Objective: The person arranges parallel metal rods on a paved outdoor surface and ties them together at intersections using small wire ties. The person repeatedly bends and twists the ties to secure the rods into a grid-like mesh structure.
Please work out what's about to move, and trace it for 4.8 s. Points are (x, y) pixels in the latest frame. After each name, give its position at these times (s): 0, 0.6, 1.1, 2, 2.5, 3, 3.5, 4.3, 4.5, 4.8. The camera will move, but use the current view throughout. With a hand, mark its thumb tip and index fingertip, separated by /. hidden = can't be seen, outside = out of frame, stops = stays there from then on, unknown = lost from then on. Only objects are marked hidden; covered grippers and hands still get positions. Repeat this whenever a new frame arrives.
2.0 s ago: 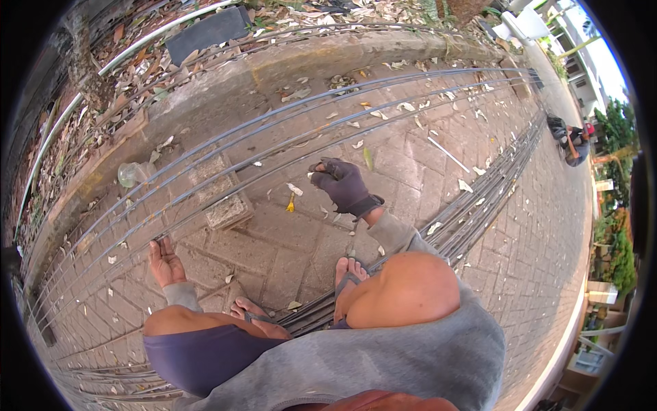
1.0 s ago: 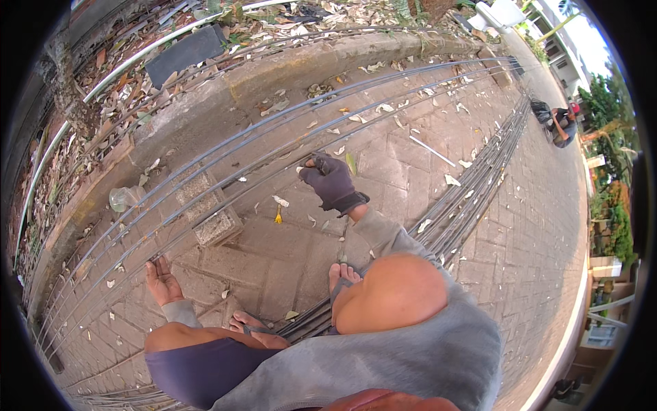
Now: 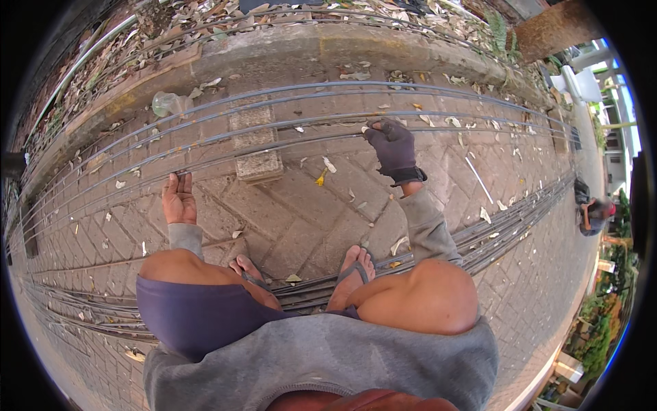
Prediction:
small white chalk piece: (364, 129) (354, 127) (366, 160) (348, 166) (375, 138) (372, 138) (366, 139) (336, 175) (303, 148) (273, 143)
right hand: (368, 132)/(371, 130) (354, 128)/(360, 129) (369, 163)/(371, 159) (349, 173)/(347, 170) (376, 140)/(376, 146) (374, 138)/(376, 144) (368, 140)/(372, 145) (339, 172)/(338, 171) (308, 150)/(311, 149) (276, 142)/(280, 139)

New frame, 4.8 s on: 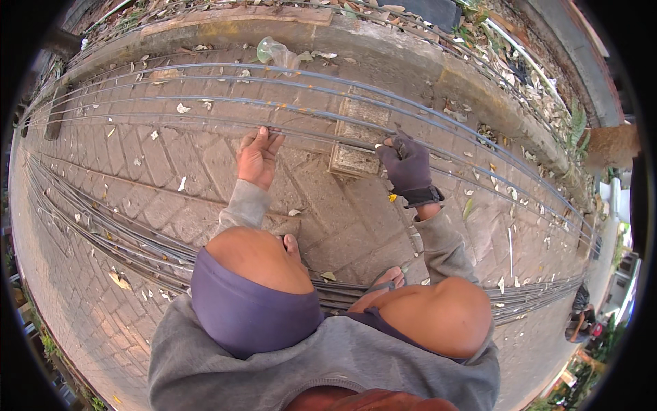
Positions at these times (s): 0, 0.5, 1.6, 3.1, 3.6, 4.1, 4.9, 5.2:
short thin metal rod: (306, 135) (308, 135) (311, 136) (325, 131) (297, 131) (294, 127) (288, 127) (285, 135)
small white chalk piece: (379, 147) (397, 132) (291, 130) (197, 164) (156, 109) (160, 112) hidden hidden
left hand: (260, 129)/(262, 130) (265, 129)/(267, 131) (276, 127)/(279, 130) (296, 120)/(301, 122) (289, 123)/(292, 126) (291, 124)/(293, 127) (287, 118)/(289, 126) (288, 120)/(288, 123)
right hand: (383, 147)/(387, 146) (401, 137)/(403, 137) (293, 135)/(298, 134) (198, 163)/(200, 156) (157, 107)/(156, 103) (162, 108)/(160, 109) (166, 95)/(166, 97) (160, 113)/(160, 113)

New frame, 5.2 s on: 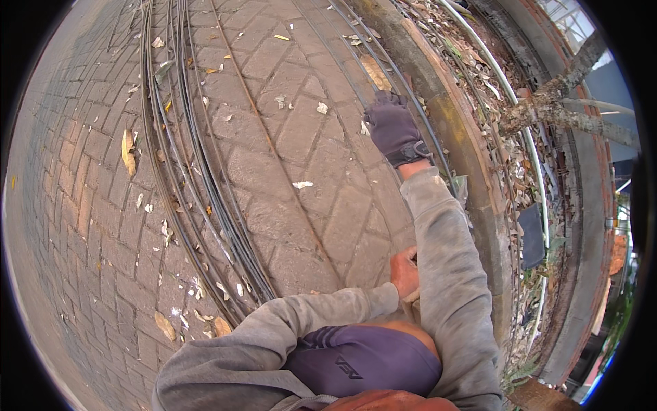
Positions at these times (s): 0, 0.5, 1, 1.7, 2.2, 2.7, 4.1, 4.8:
short thin metal rod: (420, 261) (421, 249) (423, 281) (149, 222) hidden outside (249, 12) (278, 10)
small white chalk piece: hidden hidden (491, 255) hidden hidden hidden (328, 99) hidden
left hand: (436, 262)/(426, 254) (428, 257)/(424, 250) (411, 256)/(411, 259) (87, 49)/(97, 51) unknown
right hand: (370, 119)/(368, 119) (346, 207)/(340, 193) (495, 263)/(497, 259) outside outside (190, 404)/(195, 402) (340, 97)/(336, 104) (364, 114)/(358, 118)

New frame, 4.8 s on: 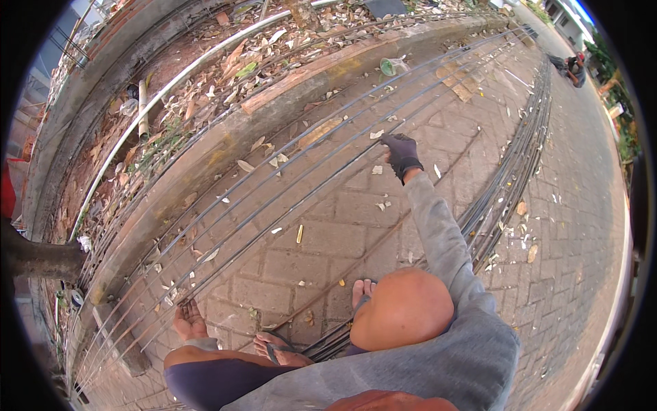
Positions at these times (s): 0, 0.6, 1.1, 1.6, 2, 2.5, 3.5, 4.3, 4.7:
short thin metal rod: (221, 270) (218, 272) (219, 273) (218, 273) (221, 274) (219, 276) (213, 279) stops
small white chalk piece: hidden hidden hidden (364, 159) (357, 158) (311, 210) (244, 264) (235, 251) (214, 261)
right hand: (383, 135)/(386, 140) (390, 150)/(387, 152) (380, 166)/(380, 167) (368, 161)/(368, 159) (361, 164)/(361, 164) (320, 216)/(318, 206) (253, 271)/(247, 262) (235, 241)/(237, 243) (235, 240)/(238, 239)

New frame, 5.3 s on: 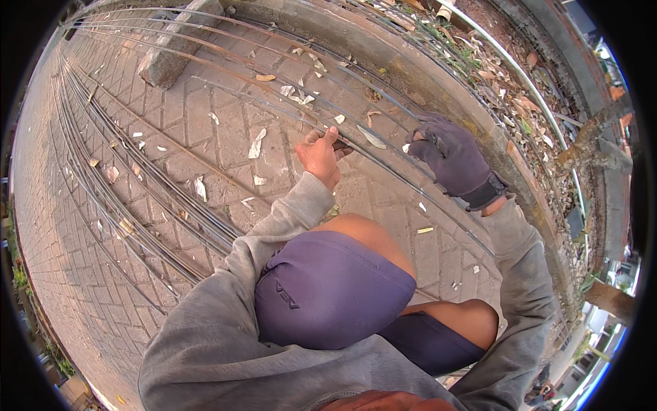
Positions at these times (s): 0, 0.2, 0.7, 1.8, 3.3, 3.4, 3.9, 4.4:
short thin metal rod: (364, 155) (368, 156) (365, 155) (349, 143) (378, 154) stops
small white chalk piece: (407, 148) (365, 137) (354, 142) (273, 91) (222, 62) (220, 64) (222, 63) (224, 61)
left hand: (333, 127)/(336, 133) (337, 128)/(340, 136) (339, 131)/(344, 139) (347, 133)/(350, 141) (361, 136)/(360, 145) stops
right hand: (414, 150)/(418, 143) (373, 136)/(377, 131) (363, 139)/(364, 140) (282, 91)/(277, 87) (227, 59)/(224, 57) (224, 62)/(222, 59) (247, 41)/(250, 41) (228, 56)/(228, 56)

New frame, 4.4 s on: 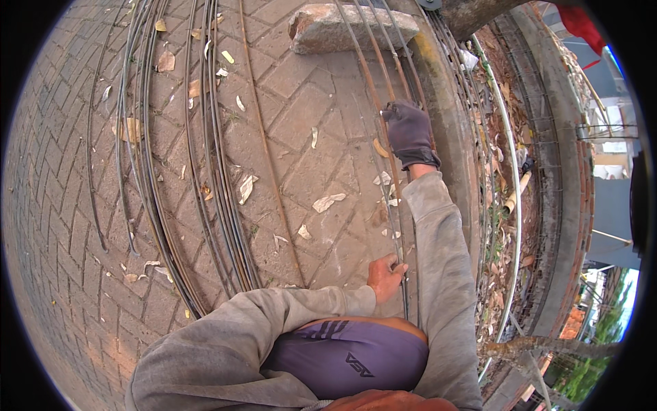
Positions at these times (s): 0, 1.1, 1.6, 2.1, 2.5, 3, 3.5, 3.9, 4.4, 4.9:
short thin metal rod: (403, 288) (394, 294) (381, 300) (277, 195) outside hidden hidden hidden hidden hidden
small white chalk piece: (382, 112) (462, 301) hidden hidden hidden hidden hidden hidden hidden hidden
left hand: (402, 265)/(398, 270) (391, 256)/(389, 260) (378, 257)/(375, 257) outside unknown
right hand: (389, 113)/(389, 112) (463, 306)/(467, 302) outside unknown

